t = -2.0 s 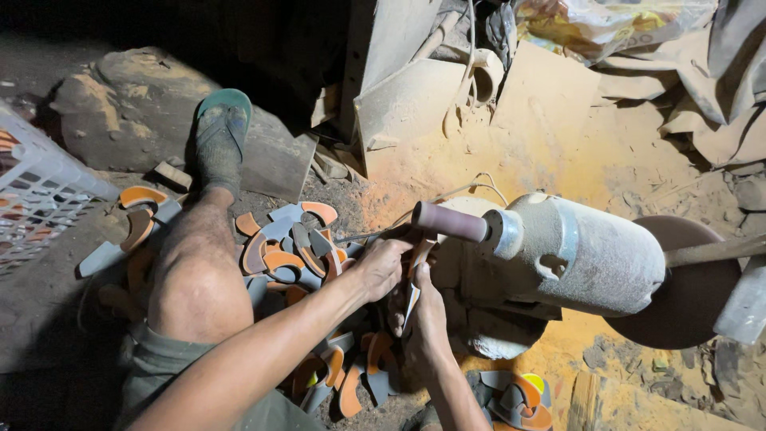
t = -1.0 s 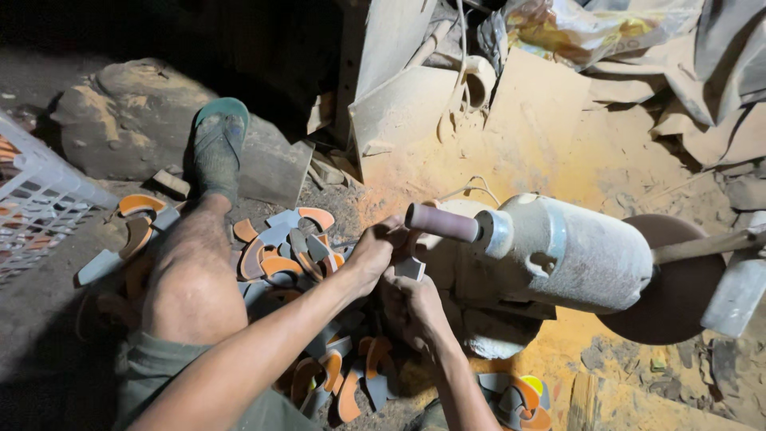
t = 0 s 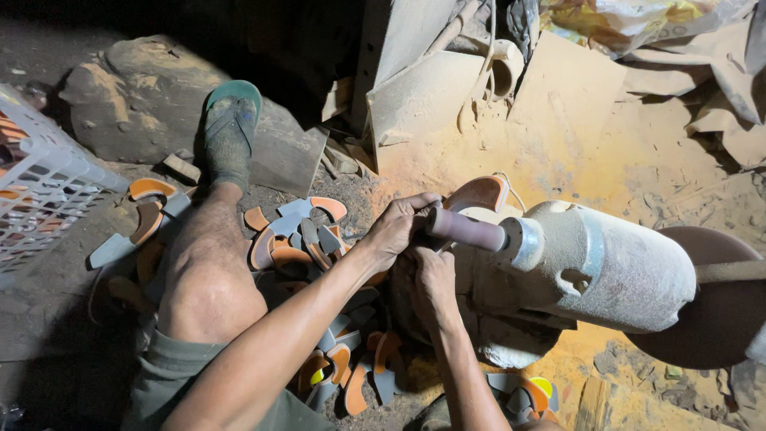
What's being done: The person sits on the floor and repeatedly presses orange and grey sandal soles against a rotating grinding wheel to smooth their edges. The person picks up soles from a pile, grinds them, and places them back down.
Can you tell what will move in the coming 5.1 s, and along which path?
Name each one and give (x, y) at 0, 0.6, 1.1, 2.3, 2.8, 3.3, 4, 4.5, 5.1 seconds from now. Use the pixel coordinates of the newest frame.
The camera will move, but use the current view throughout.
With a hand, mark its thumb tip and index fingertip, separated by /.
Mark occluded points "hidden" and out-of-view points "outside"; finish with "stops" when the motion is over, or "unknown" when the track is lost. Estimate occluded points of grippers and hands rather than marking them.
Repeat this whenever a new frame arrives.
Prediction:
curved orange and grey sole piece: (464, 201) (446, 227) (447, 205) (436, 318) (440, 254) (444, 239) (442, 259) (442, 254) (446, 247)
left hand: (438, 212)/(448, 209) (432, 227)/(445, 223) (440, 219)/(450, 222) (424, 280)/(432, 267) (435, 225)/(445, 211) (438, 212)/(449, 199) (434, 238)/(446, 219) (440, 229)/(450, 212) (445, 216)/(454, 200)
right hand: (414, 253)/(408, 267) (421, 259)/(425, 273) (434, 253)/(439, 260) (429, 288)/(408, 292) (416, 255)/(416, 273) (421, 245)/(419, 259) (416, 265)/(416, 284) (417, 260)/(416, 273) (421, 254)/(421, 268)

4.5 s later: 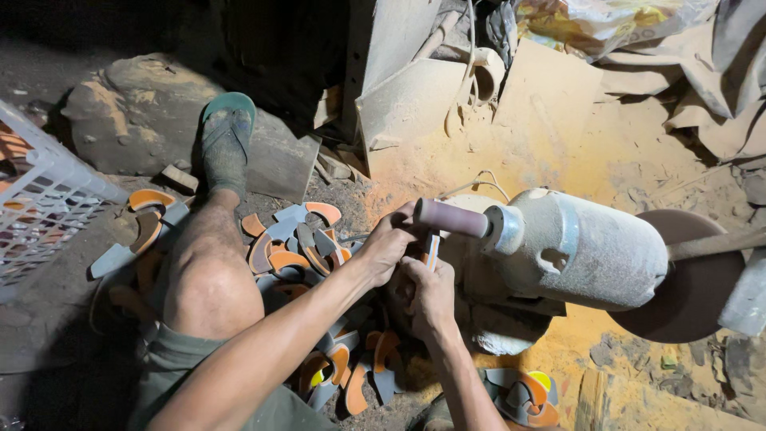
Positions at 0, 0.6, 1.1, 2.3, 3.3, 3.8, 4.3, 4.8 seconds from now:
curved orange and grey sole piece: (431, 251) (434, 245) (426, 271) (428, 268) (425, 274) (426, 286) (429, 268) (425, 279)
left hand: (427, 228)/(436, 211) (432, 215)/(440, 200) (420, 252)/(434, 243) (423, 248)/(434, 244) (420, 250)/(427, 235) (421, 244)/(434, 255) (428, 209)/(437, 210) (428, 223)/(440, 220)
right hand: (407, 258)/(407, 271) (411, 253)/(411, 267) (398, 294)/(408, 313) (403, 292)/(404, 305) (401, 285)/(402, 307) (437, 256)/(418, 289) (435, 245)/(422, 259) (439, 248)/(421, 270)

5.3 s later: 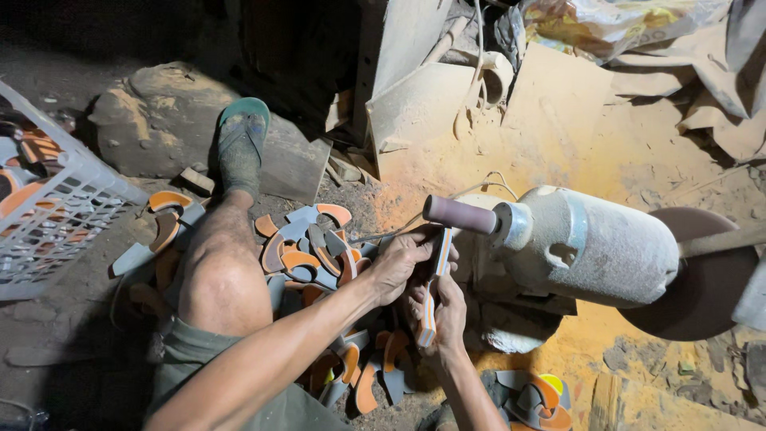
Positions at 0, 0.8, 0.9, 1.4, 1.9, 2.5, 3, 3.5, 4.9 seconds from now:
curved orange and grey sole piece: (434, 285) (434, 258) (435, 254) (434, 284) (426, 285) (435, 254) (419, 286) (490, 425) (490, 401)
curved orange and grey sole piece: hidden hidden hidden hidden hidden hidden hidden (355, 295) (428, 261)
left hand: (442, 238)/(455, 245) (429, 204)/(441, 212) (427, 197)/(448, 209) (430, 236)/(443, 246) (430, 238)/(438, 243) (428, 202)/(437, 197) (425, 252)/(437, 243) (333, 307)/(338, 303) (429, 236)/(444, 244)
right hand: (447, 270)/(432, 279) (444, 247)/(438, 254) (444, 244)/(435, 247) (451, 258)/(436, 269) (435, 263)/(415, 289) (431, 245)/(423, 247) (420, 277)/(407, 284) (482, 390)/(479, 381) (409, 290)/(409, 272)

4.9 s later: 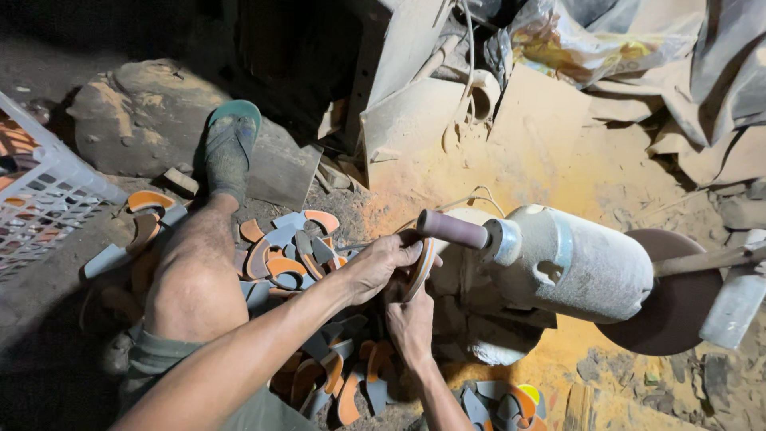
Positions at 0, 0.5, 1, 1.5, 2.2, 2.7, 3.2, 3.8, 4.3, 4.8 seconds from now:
curved orange and grey sole piece: (419, 271) (419, 272) (420, 271) (420, 267) (432, 218) (422, 265) (426, 279) (421, 273) (421, 250) (430, 214)
left hand: (422, 246)/(435, 254) (423, 244)/(433, 254) (423, 243)/(434, 251) (420, 231)/(430, 226) (427, 192)/(436, 199) (421, 228)/(433, 224) (430, 245)/(443, 256) (427, 251)/(434, 243) (417, 215)/(425, 218) (419, 191)/(414, 193)
right hand: (399, 299)/(399, 281) (399, 301)/(400, 289) (400, 300)/(401, 292) (401, 291)/(408, 290) (418, 261)/(417, 266) (406, 284)/(407, 280) (397, 303)/(398, 302) (377, 292)/(379, 277) (400, 279)/(402, 285) (413, 257)/(406, 267)

